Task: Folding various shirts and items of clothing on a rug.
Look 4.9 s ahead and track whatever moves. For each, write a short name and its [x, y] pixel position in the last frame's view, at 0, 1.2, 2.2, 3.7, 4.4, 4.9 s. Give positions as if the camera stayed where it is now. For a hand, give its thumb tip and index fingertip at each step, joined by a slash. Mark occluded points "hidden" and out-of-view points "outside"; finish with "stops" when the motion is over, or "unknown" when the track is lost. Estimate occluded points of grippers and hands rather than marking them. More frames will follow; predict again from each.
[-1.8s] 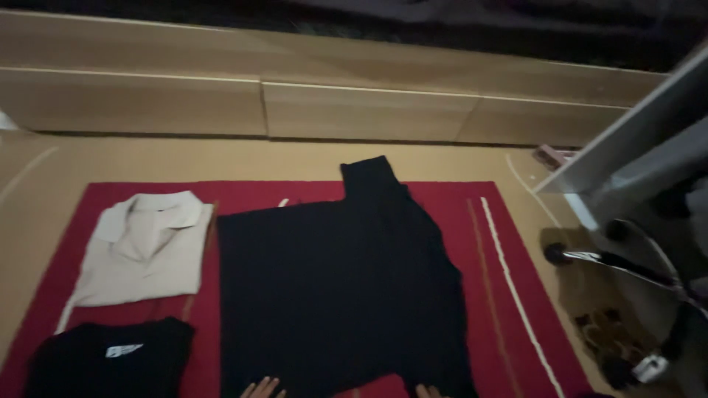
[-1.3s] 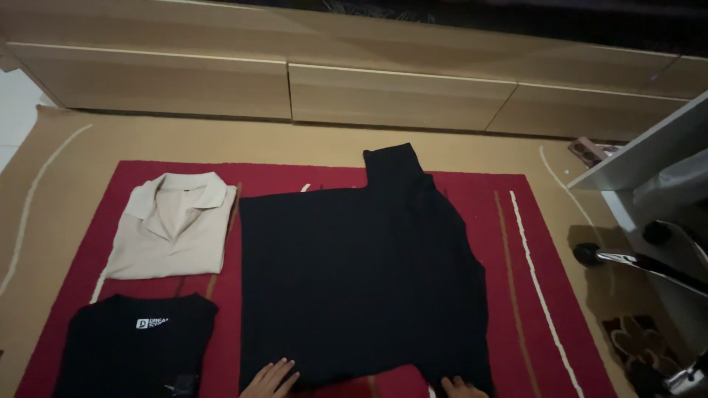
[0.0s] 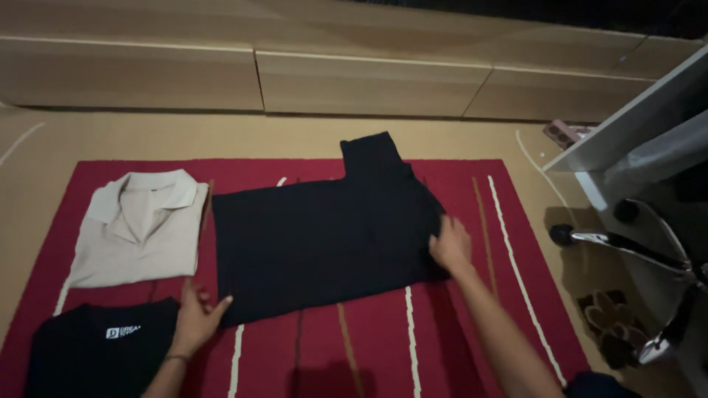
plain black t-shirt: [337, 241] [334, 242] [336, 293] stops
left hand: [228, 298]/[196, 282] [215, 310]/[210, 314] unknown
right hand: [432, 236]/[445, 214] [464, 267]/[463, 266] [469, 310]/[471, 303] [432, 254]/[440, 255] [472, 305]/[471, 304] [472, 319]/[473, 327]

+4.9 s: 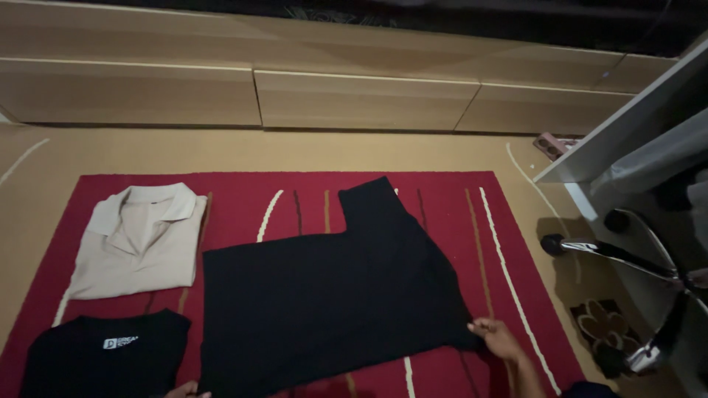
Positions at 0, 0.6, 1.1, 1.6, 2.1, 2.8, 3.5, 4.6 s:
right hand: [469, 328]/[470, 336] [424, 299]/[424, 278] [388, 291]/[381, 260] [388, 268]/[381, 256] [390, 299]/[397, 269] [436, 298]/[450, 279] [448, 331]/[457, 305] [483, 354]/[482, 352]

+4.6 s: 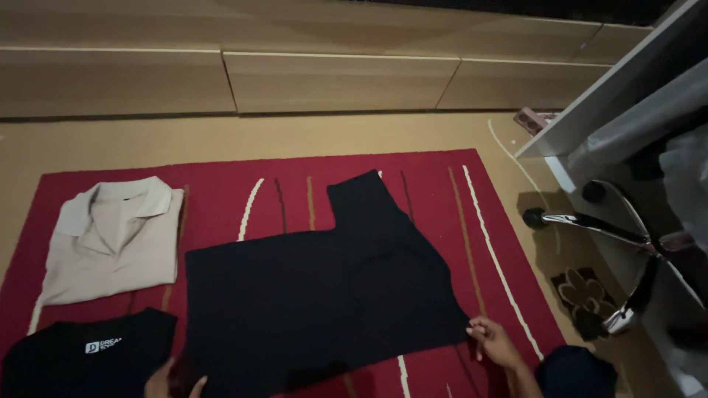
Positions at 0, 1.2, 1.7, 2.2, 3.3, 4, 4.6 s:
right hand: [467, 327]/[466, 325] [467, 325]/[465, 328] [464, 337]/[469, 343] [446, 300]/[460, 283] [366, 266]/[372, 241] [357, 215]/[360, 195] [361, 202]/[357, 196]

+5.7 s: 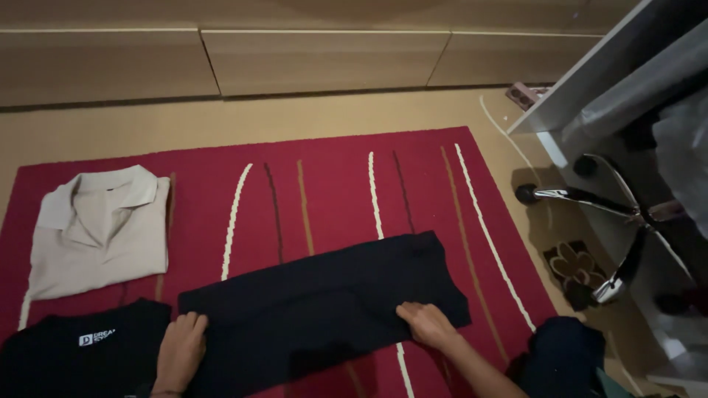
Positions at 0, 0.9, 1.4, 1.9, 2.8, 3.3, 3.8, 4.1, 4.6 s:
left hand: [200, 335]/[206, 322] [222, 336]/[210, 307] [244, 332]/[235, 301] [246, 346]/[239, 316] [241, 365]/[249, 340] [246, 355]/[247, 324] [249, 349]/[231, 318] [248, 346]/[230, 315] [247, 341]/[232, 309]
right hand: [413, 320]/[404, 315] [421, 241]/[418, 239] [388, 270]/[400, 241] [378, 288]/[388, 256] [377, 355]/[374, 311] [377, 298]/[387, 263] [367, 301]/[373, 267] stops

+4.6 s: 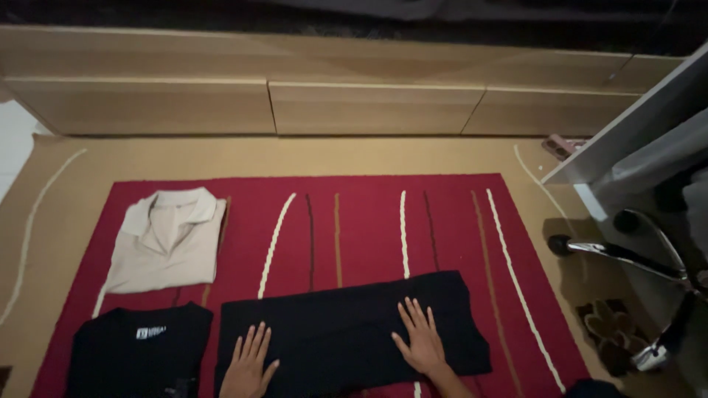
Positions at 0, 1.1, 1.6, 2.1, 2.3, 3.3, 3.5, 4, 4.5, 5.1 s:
plain black t-shirt: [352, 336] [352, 336] [352, 336] [357, 350] [373, 347] [379, 342] [385, 343] [385, 340] [404, 339] [431, 333]
left hand: [278, 360]/[268, 326] [268, 360]/[260, 329] [244, 347]/[209, 343] [247, 349]/[236, 340] [296, 346]/[287, 324] outside outside [302, 365]/[283, 348] [339, 377]/[327, 341] [356, 363]/[348, 330]
right hand: [394, 335]/[401, 304] [396, 336]/[403, 305] [396, 338]/[403, 306] [373, 334]/[376, 308] [332, 325]/[324, 321] [324, 339]/[326, 303] [326, 348]/[336, 307] [329, 361]/[317, 333] [327, 344]/[336, 337] [459, 309]/[467, 288]

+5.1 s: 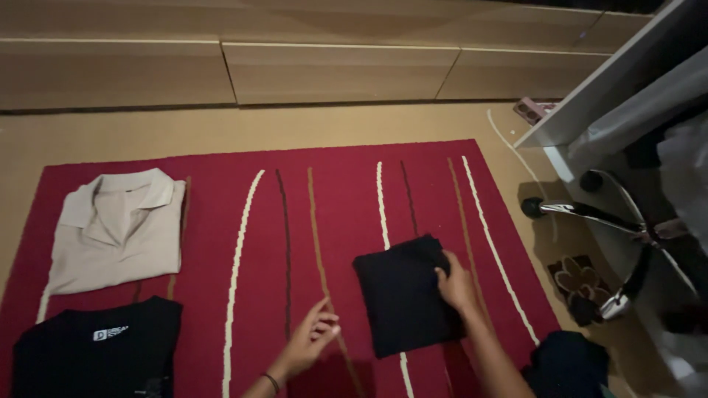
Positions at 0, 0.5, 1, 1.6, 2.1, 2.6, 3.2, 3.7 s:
plain black t-shirt: [409, 295] [417, 294] [417, 294] [417, 294] [417, 294] [423, 290] [298, 249] [314, 286]
left hand: [336, 331]/[327, 300] [325, 328]/[317, 313] [320, 335]/[316, 324] [320, 342]/[322, 346] [319, 340]/[319, 345] [319, 342]/[320, 343] [286, 276]/[285, 283] [285, 318]/[269, 310]
right hand: [436, 270]/[443, 249] [429, 273]/[448, 253] [387, 262]/[403, 240] [360, 258]/[370, 256] [355, 271]/[379, 252] [387, 273]/[389, 260] [366, 265]/[370, 239] [360, 302]/[375, 284]

